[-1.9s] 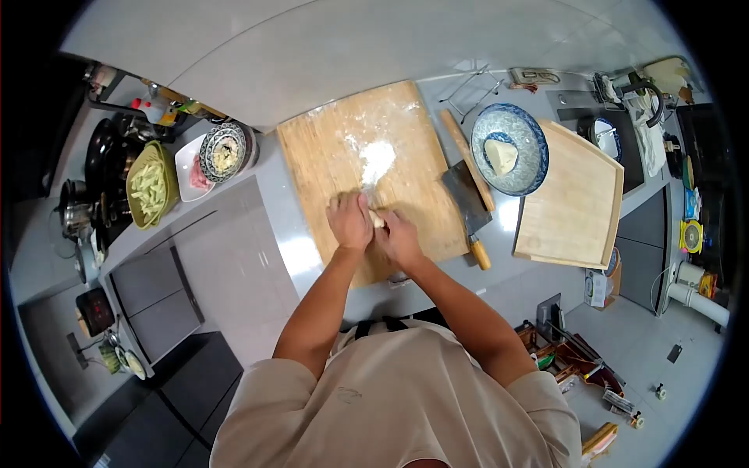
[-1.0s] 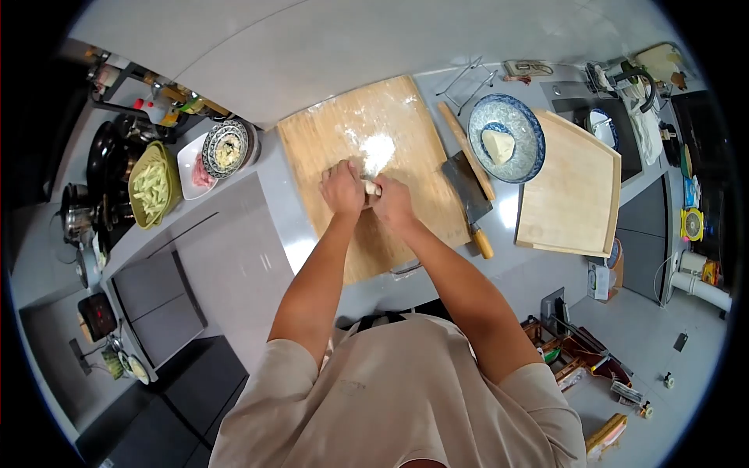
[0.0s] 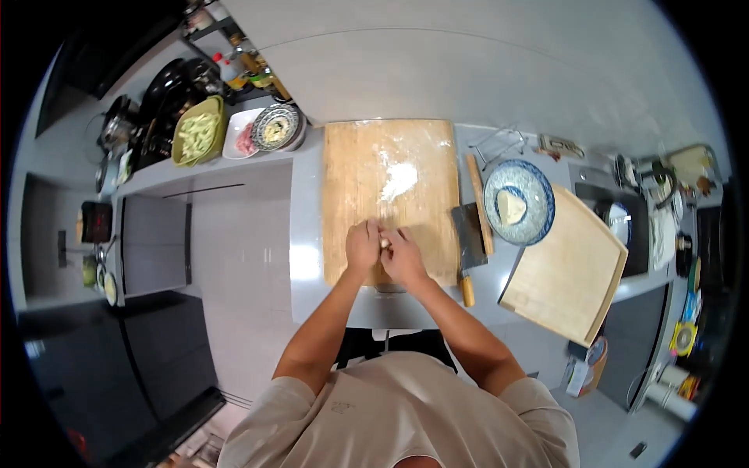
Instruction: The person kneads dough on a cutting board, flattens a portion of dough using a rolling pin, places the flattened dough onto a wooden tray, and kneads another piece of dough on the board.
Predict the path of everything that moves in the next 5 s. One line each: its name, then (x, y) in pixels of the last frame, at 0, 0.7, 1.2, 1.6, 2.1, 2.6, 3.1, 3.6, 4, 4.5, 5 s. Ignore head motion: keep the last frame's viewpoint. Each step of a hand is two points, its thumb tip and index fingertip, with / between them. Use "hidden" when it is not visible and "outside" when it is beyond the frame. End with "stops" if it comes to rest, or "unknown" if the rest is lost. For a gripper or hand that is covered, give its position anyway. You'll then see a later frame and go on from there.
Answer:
small piece of white dough: (384, 242) (376, 246) (383, 211) (373, 238) (370, 214) (373, 215) (384, 240) (389, 206) (358, 230) (356, 232) (386, 235)
left hand: (373, 221)/(376, 231) (370, 215)/(371, 227) (373, 188)/(370, 192) (366, 215)/(368, 221) (362, 186)/(369, 194) (363, 198)/(361, 197) (379, 214)/(377, 223) (380, 175)/(382, 188) (352, 198)/(362, 219) (343, 204)/(360, 222) (381, 220)/(379, 218)
right hand: (386, 248)/(383, 229) (370, 255)/(372, 238) (387, 217)/(387, 210) (371, 249)/(379, 229) (377, 215)/(379, 207) (373, 223)/(379, 215) (378, 250)/(381, 231) (387, 210)/(393, 207) (400, 209)/(399, 191) (374, 241)/(369, 224) (386, 239)/(389, 229)

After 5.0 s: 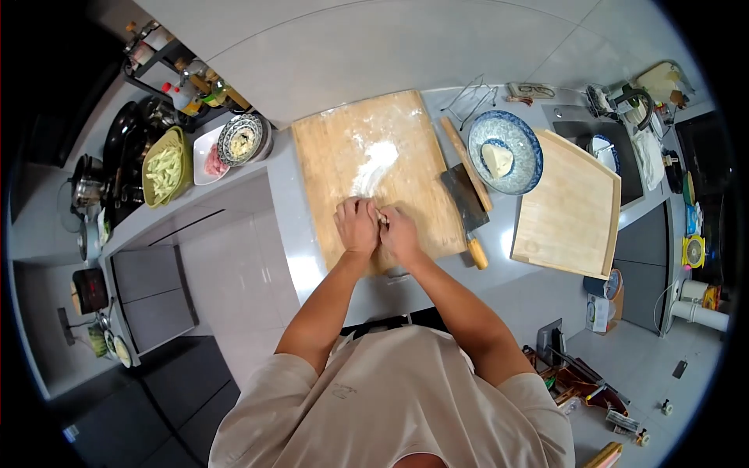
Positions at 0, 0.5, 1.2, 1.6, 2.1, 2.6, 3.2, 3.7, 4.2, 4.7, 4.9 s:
small piece of white dough: (380, 218) (374, 228) (365, 209) (372, 197) (378, 212) (373, 184) (380, 200) (365, 201) (378, 197) (368, 211) (366, 207)
left hand: (372, 204)/(369, 202) (363, 203)/(364, 214) (354, 182)/(364, 198) (360, 173)/(356, 174) (365, 192)/(368, 200) (360, 158)/(360, 161) (368, 178)/(363, 181) (358, 158)/(370, 178) (365, 172)/(360, 176) (356, 176)/(363, 194) (348, 180)/(358, 199)
right hand: (382, 222)/(382, 211) (372, 236)/(369, 218) (367, 225)/(364, 205) (374, 201)/(376, 193) (381, 222)/(376, 203) (375, 185)/(376, 179) (381, 208)/(384, 197) (375, 199)/(374, 188) (380, 203)/(383, 195) (375, 211)/(366, 201) (388, 197)/(376, 177)

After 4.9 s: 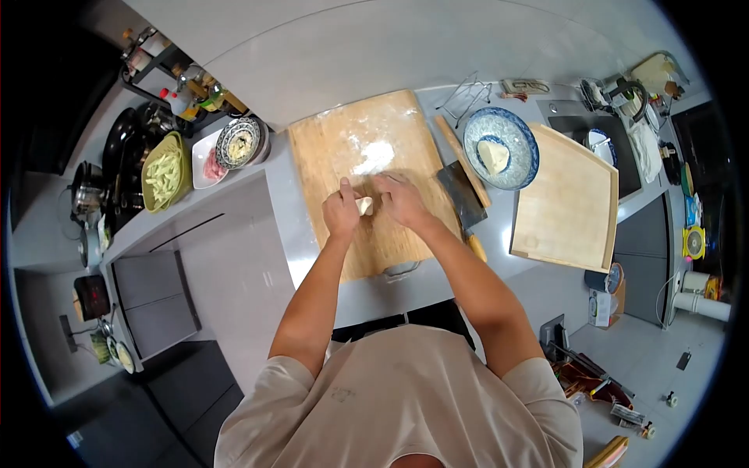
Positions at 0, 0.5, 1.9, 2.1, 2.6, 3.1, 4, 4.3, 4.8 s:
small piece of white dough: (364, 206) (352, 219) (379, 221) (378, 204) (376, 224) (369, 193) (361, 225) (379, 230) (367, 225)
left hand: (345, 180)/(356, 198) (322, 189)/(340, 211) (369, 200)/(367, 206) (363, 181)/(360, 185) (363, 206)/(364, 214) (356, 176)/(354, 181) (358, 176)/(367, 187) (371, 203)/(370, 209) (356, 180)/(371, 195)
right hand: (386, 196)/(373, 176) (380, 200)/(366, 187) (381, 234)/(383, 218) (381, 212)/(384, 201) (376, 235)/(377, 218) (376, 194)/(375, 193) (372, 222)/(370, 208) (381, 241)/(380, 224) (374, 231)/(370, 213)

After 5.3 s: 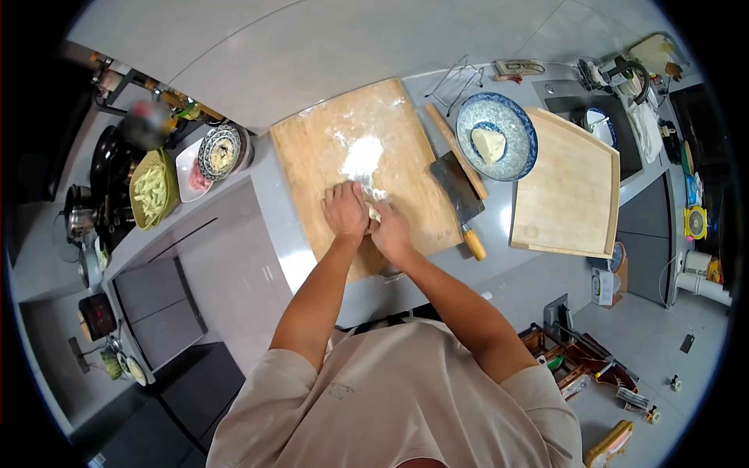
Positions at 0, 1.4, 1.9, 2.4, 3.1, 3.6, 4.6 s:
small piece of white dough: (372, 212) (392, 234) (373, 212) (375, 204) (360, 204) (355, 221) (349, 213)
left hand: (357, 184)/(354, 186) (384, 216)/(382, 217) (356, 182)/(371, 193) (361, 179)/(356, 179) (343, 183)/(342, 186) (335, 195)/(344, 207) (334, 194)/(336, 197)
right hand: (375, 221)/(375, 207) (396, 241)/(396, 224) (384, 216)/(380, 202) (379, 211)/(376, 198) (366, 212)/(363, 196) (354, 231)/(349, 210) (352, 224)/(350, 204)

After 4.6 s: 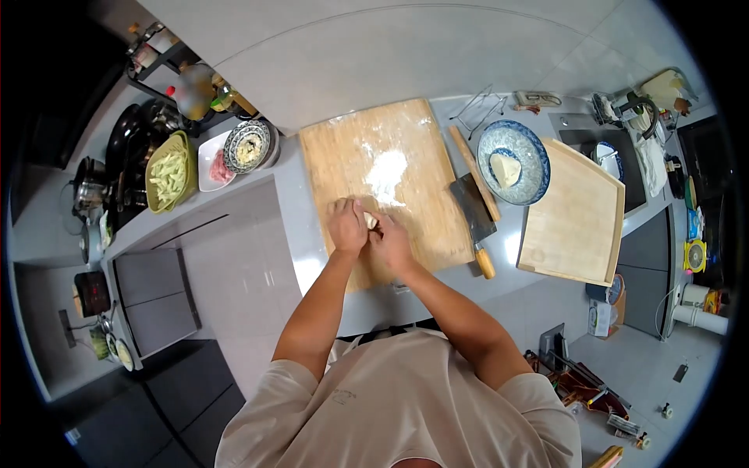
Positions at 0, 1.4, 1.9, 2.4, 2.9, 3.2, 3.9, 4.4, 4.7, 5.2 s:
small piece of white dough: (370, 221) (355, 239) (366, 251) (368, 229) (366, 251) (363, 223) (364, 225) (367, 252) (365, 231) (363, 250)
left hand: (359, 201)/(359, 204) (333, 216)/(346, 229) (350, 225)/(363, 236) (356, 209)/(353, 212) (351, 228)/(356, 236) (342, 196)/(343, 204) (341, 198)/(343, 205) (350, 233)/(355, 241) (346, 212)/(345, 216) (349, 232)/(355, 239)
right hand: (371, 232)/(372, 213) (394, 226)/(391, 204) (368, 259)/(369, 241) (373, 231)/(369, 223) (369, 262)/(366, 246) (366, 228)/(364, 220) (366, 229)/(366, 219) (368, 262)/(367, 244) (367, 237)/(367, 229) (369, 261)/(366, 242)

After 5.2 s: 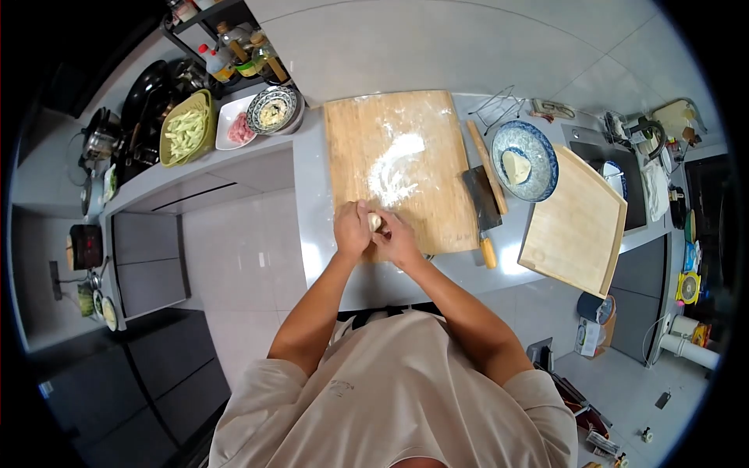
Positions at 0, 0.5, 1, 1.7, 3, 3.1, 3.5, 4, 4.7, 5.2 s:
small piece of white dough: (373, 221) (376, 205) (393, 208) (391, 207) (412, 200) (417, 209) (416, 195) (412, 211) (408, 208) (407, 186)
left hand: (363, 202)/(367, 211) (364, 175)/(372, 189) (384, 180)/(382, 184) (383, 185)/(382, 190) (403, 180)/(400, 197) (410, 190)/(405, 203) (409, 176)/(402, 179) (407, 191)/(404, 197) (402, 181)/(401, 194) (396, 164)/(395, 172)
right hand: (377, 233)/(377, 214) (382, 214)/(381, 205) (394, 218)/(397, 203) (392, 220)/(395, 206) (410, 206)/(414, 203) (414, 219)/(415, 206) (418, 201)/(417, 187) (414, 223)/(416, 202) (409, 217)/(412, 200) (413, 195)/(414, 185)

